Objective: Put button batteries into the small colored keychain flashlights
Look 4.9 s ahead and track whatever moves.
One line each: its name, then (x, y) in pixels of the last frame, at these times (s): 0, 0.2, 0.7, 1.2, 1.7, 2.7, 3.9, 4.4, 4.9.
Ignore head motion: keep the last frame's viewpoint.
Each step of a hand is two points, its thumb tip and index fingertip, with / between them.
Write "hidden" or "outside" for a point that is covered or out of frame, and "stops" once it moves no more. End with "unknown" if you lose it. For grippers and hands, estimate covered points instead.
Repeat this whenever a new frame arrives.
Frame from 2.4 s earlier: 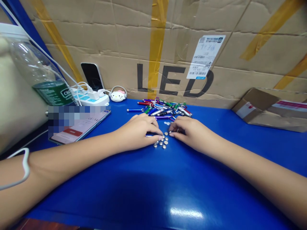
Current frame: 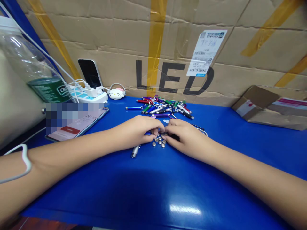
blue flashlight body: hidden hidden hidden hidden hidden hidden hidden (140, 125) (147, 120)
left hand: (153, 135)/(163, 134) (155, 136)/(161, 135) (156, 145)/(158, 143) (157, 141)/(161, 138) (155, 138)/(161, 136) (159, 143)/(161, 143) (148, 139)/(148, 129) (143, 137)/(142, 133) (149, 133)/(153, 128)
right hand: (165, 136)/(163, 136) (166, 136)/(165, 137) (165, 135)/(164, 138) (170, 138)/(168, 139) (168, 140)/(167, 141) (168, 147)/(166, 148) (175, 143)/(171, 143) (163, 127)/(161, 126) (160, 129)/(156, 127)

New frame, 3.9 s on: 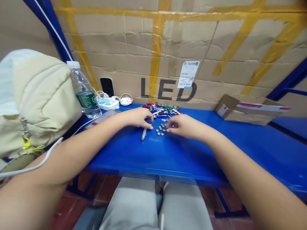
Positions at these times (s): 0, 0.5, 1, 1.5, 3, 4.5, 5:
blue flashlight body: hidden (145, 123) (150, 119) stops
right hand: (169, 130)/(167, 131) (162, 120)/(160, 120) (160, 120)/(158, 119) (157, 123)/(155, 122) (160, 135)/(161, 135) (157, 124)/(157, 121) (155, 135)/(155, 134)

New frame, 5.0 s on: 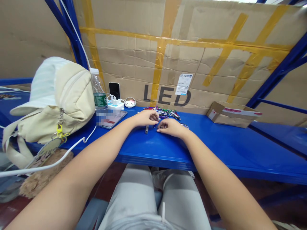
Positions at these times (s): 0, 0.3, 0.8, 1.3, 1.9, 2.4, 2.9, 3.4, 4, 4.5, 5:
left hand: (156, 123)/(159, 120) (157, 123)/(159, 120) (157, 123)/(160, 120) (157, 123)/(160, 121) (157, 124)/(160, 121) (157, 123)/(159, 120) (156, 122)/(158, 119) (156, 122)/(157, 119) (156, 122)/(159, 117) (158, 120)/(160, 119) (161, 118)/(162, 117)
right hand: (158, 131)/(158, 130) (160, 128)/(160, 128) (161, 119)/(161, 118) (164, 119)/(164, 116) (165, 119)/(165, 116) (163, 114)/(162, 116) (160, 118)/(158, 119) (169, 112)/(165, 113) (170, 118)/(171, 116) (164, 113)/(162, 115) (164, 116)/(165, 120)

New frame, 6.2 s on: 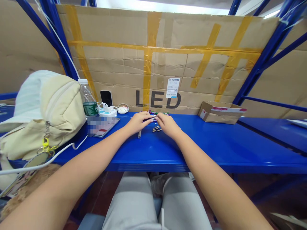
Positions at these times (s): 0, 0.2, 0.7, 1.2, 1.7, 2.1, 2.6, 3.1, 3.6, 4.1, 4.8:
flashlight end cap with keychain clip: hidden hidden (177, 128) (160, 121) (156, 120) (156, 121) hidden hidden hidden hidden hidden
left hand: (153, 120)/(156, 118) (152, 117)/(153, 116) (150, 120)/(151, 118) (155, 121)/(158, 119) (154, 119)/(150, 122) (155, 120)/(151, 123) (156, 130)/(155, 129) (151, 127)/(146, 124) (155, 128)/(149, 126) (147, 118)/(147, 113) (145, 123)/(145, 121)
right hand: (155, 117)/(156, 122) (166, 114)/(166, 118) (176, 127)/(177, 125) (158, 120)/(159, 125) (156, 122)/(156, 122) (156, 124)/(157, 122) (156, 123)/(157, 121) (155, 123)/(156, 122) (154, 125)/(155, 123) (160, 124)/(161, 121) (160, 127)/(161, 127)

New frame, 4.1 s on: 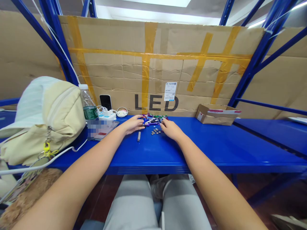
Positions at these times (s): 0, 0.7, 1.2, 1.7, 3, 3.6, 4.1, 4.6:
black flashlight body: hidden (142, 126) (149, 125) (148, 126) (149, 124) (148, 124) (148, 125) (147, 126)
left hand: (146, 121)/(146, 116) (144, 126)/(144, 124) (151, 131)/(152, 128) (150, 131)/(151, 129) (149, 126)/(150, 125) (150, 126)/(152, 124) (150, 129)/(150, 127) (150, 131)/(150, 129)
right hand: (159, 127)/(160, 124) (159, 130)/(160, 130) (156, 125)/(154, 124) (155, 126)/(153, 125) (153, 126)/(153, 124) (160, 121)/(158, 118) (157, 133)/(158, 133) (156, 131)/(156, 131)

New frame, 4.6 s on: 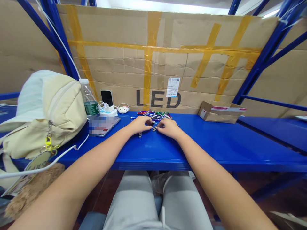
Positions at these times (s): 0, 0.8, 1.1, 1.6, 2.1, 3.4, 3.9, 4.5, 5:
left hand: (151, 128)/(152, 126) (152, 128)/(152, 126) (151, 128)/(152, 126) (152, 128)/(151, 126) (151, 128)/(152, 126) (151, 127)/(152, 125) (153, 128)/(153, 125) (156, 121)/(159, 118) (153, 124)/(154, 121)

